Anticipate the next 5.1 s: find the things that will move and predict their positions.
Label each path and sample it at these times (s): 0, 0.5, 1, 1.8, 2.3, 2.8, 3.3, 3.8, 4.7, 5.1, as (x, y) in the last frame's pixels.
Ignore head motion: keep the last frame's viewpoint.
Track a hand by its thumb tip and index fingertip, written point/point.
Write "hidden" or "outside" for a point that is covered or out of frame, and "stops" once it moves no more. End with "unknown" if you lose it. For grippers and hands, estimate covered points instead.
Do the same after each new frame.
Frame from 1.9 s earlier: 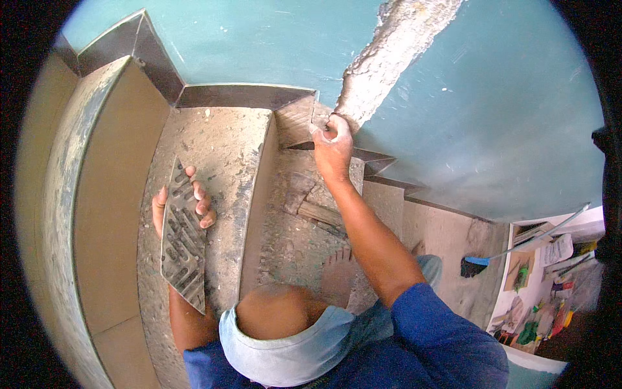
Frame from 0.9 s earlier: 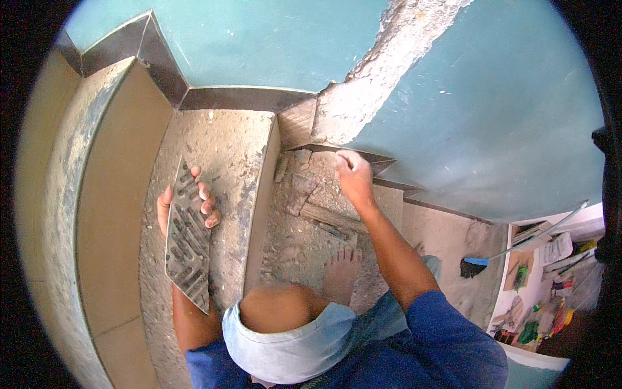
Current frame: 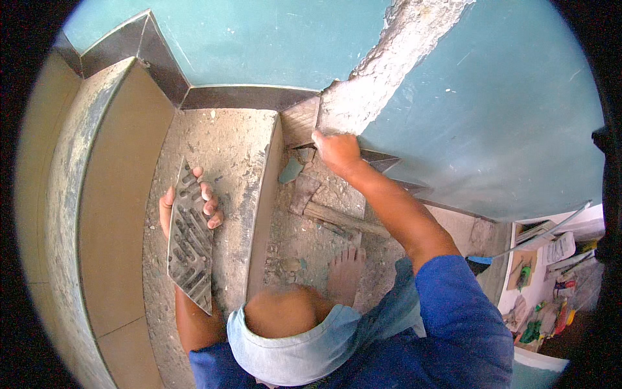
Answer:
dark cut tile with ridged back: (190, 238) (190, 239) (190, 238) (191, 236) (190, 239) (191, 239) (209, 200) (337, 110) (304, 124) (305, 123)
left hand: (170, 190)/(197, 170) (172, 188)/(199, 170) (172, 188)/(199, 171) (170, 190)/(198, 171) (173, 189)/(200, 172) (170, 191)/(198, 170) (180, 137)/(207, 105) (358, 105)/(343, 81) (305, 117)/(304, 108) (304, 110)/(299, 104)
right hand: (318, 148)/(319, 143) (308, 173)/(312, 162) (285, 176)/(295, 161) (305, 175)/(308, 159) (310, 162)/(301, 145) (324, 165)/(322, 137) (331, 188)/(321, 174) (341, 144)/(347, 137) (310, 136)/(316, 132) (309, 136)/(318, 137)

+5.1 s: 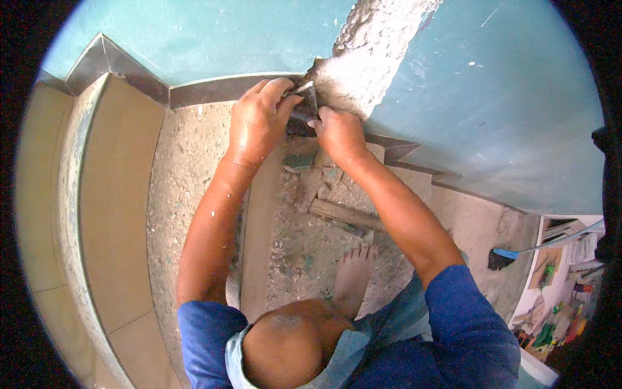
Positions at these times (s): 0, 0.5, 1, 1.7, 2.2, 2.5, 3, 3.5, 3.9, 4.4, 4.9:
hatchet with wooden handle: (330, 210) (330, 210) (330, 210) (330, 210) (330, 210) (330, 210) (323, 212) (339, 178) (321, 161) (320, 154) (317, 153)
left hand: (295, 96)/(288, 89) (286, 100)/(278, 99) (298, 106)/(297, 102) (312, 134)/(286, 113) (314, 129)/(278, 109) (315, 131)/(275, 106) (290, 124)/(274, 104) (275, 109)/(276, 104) (282, 112)/(280, 104) (287, 115)/(283, 103) (289, 117)/(285, 103)
right hand: (312, 122)/(323, 123) (307, 115)/(323, 121) (313, 117)/(322, 124) (318, 138)/(324, 116) (307, 148)/(325, 114) (314, 155)/(323, 121) (322, 225)/(325, 206) (328, 165)/(328, 162) (314, 141)/(316, 140) (313, 135)/(315, 133) (311, 136)/(314, 134)

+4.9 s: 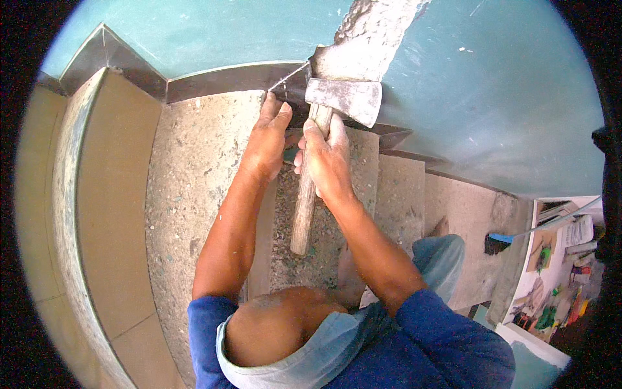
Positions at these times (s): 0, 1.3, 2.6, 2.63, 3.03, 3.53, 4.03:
hatchet with wooden handle: (317, 139) (353, 168) (398, 249) stops
left hand: (287, 106)/(282, 95) (289, 106)/(271, 96) (341, 131)/(308, 118) (341, 127)/(305, 116) (338, 112)/(291, 106) (323, 110)/(279, 101) (324, 107)/(277, 99)
right hand: (310, 123)/(312, 122) (342, 167)/(341, 164) (403, 233)/(397, 234) (403, 234)/(397, 235) (401, 234)/(395, 237) (402, 238)/(395, 239) (399, 239)/(394, 240)

